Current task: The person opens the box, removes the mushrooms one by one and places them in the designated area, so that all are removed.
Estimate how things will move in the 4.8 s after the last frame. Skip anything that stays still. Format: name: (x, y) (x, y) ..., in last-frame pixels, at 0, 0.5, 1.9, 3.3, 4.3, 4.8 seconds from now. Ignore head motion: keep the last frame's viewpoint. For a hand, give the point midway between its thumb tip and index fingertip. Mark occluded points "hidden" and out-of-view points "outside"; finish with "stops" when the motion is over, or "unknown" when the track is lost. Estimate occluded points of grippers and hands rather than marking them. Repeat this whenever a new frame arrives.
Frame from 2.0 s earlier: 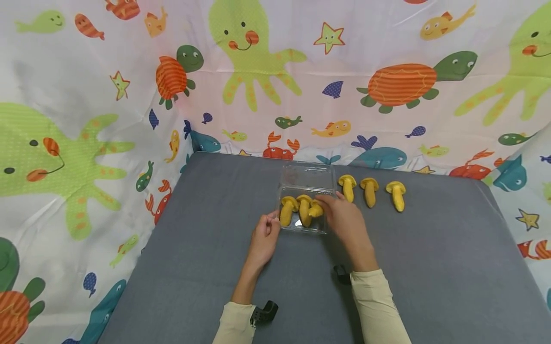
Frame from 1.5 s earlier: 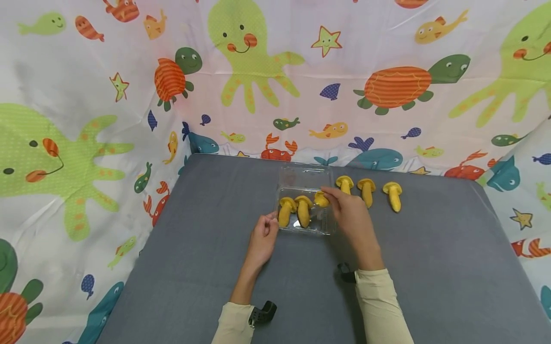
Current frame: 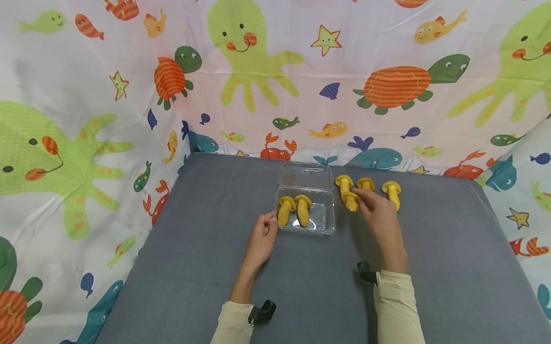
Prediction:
yellow toy mushroom: (350, 202) (348, 209) (350, 220) stops
right hand: (357, 195) (355, 201) (357, 208) (360, 197) (314, 201) (310, 203)

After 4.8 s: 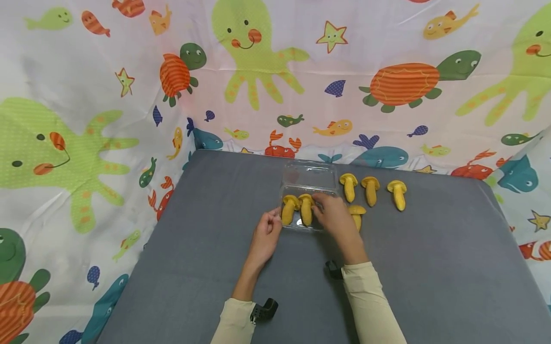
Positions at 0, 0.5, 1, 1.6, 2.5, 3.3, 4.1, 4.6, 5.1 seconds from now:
yellow toy mushroom: (306, 208) (305, 210) (305, 211) (306, 211) (309, 209) (322, 204) (354, 200) (371, 202) (380, 209)
right hand: (314, 201) (313, 202) (311, 203) (312, 201) (314, 198) (327, 192) (363, 190) (380, 193) (390, 199)

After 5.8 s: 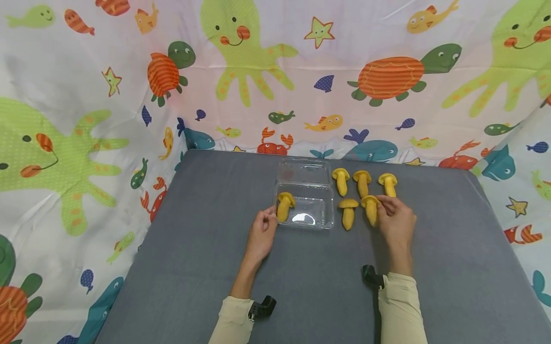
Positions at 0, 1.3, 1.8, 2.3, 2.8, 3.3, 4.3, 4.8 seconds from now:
right hand: (379, 199) (380, 204) (385, 205) (392, 193) (387, 179) (369, 175) (307, 197) (295, 202)

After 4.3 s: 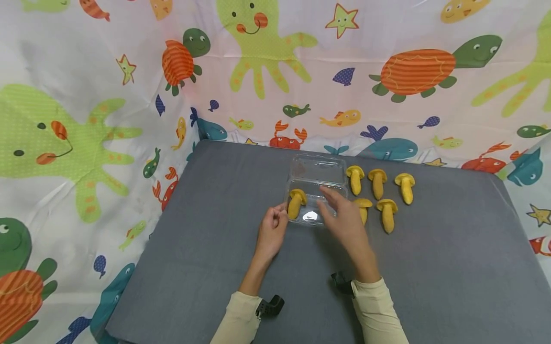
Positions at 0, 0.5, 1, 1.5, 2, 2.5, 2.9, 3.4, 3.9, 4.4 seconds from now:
yellow toy mushroom: (295, 203) (295, 203) (295, 203) (296, 203) (296, 204) (300, 204) (302, 204) (309, 202) (321, 199) (340, 195)
right hand: (320, 195) (307, 199) (305, 200) (304, 199) (304, 197) (309, 194) (310, 193) (317, 191) (330, 189) (348, 186)

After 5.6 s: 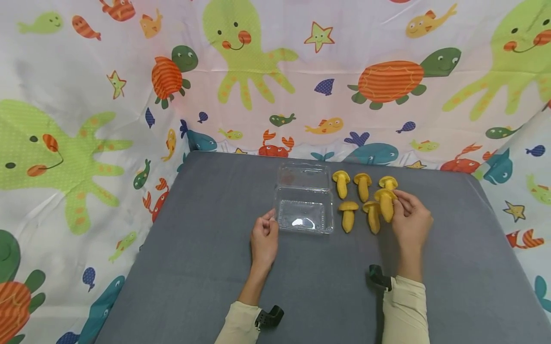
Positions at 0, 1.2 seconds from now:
yellow toy mushroom: (386, 204) (397, 219)
right hand: (396, 194) (407, 208)

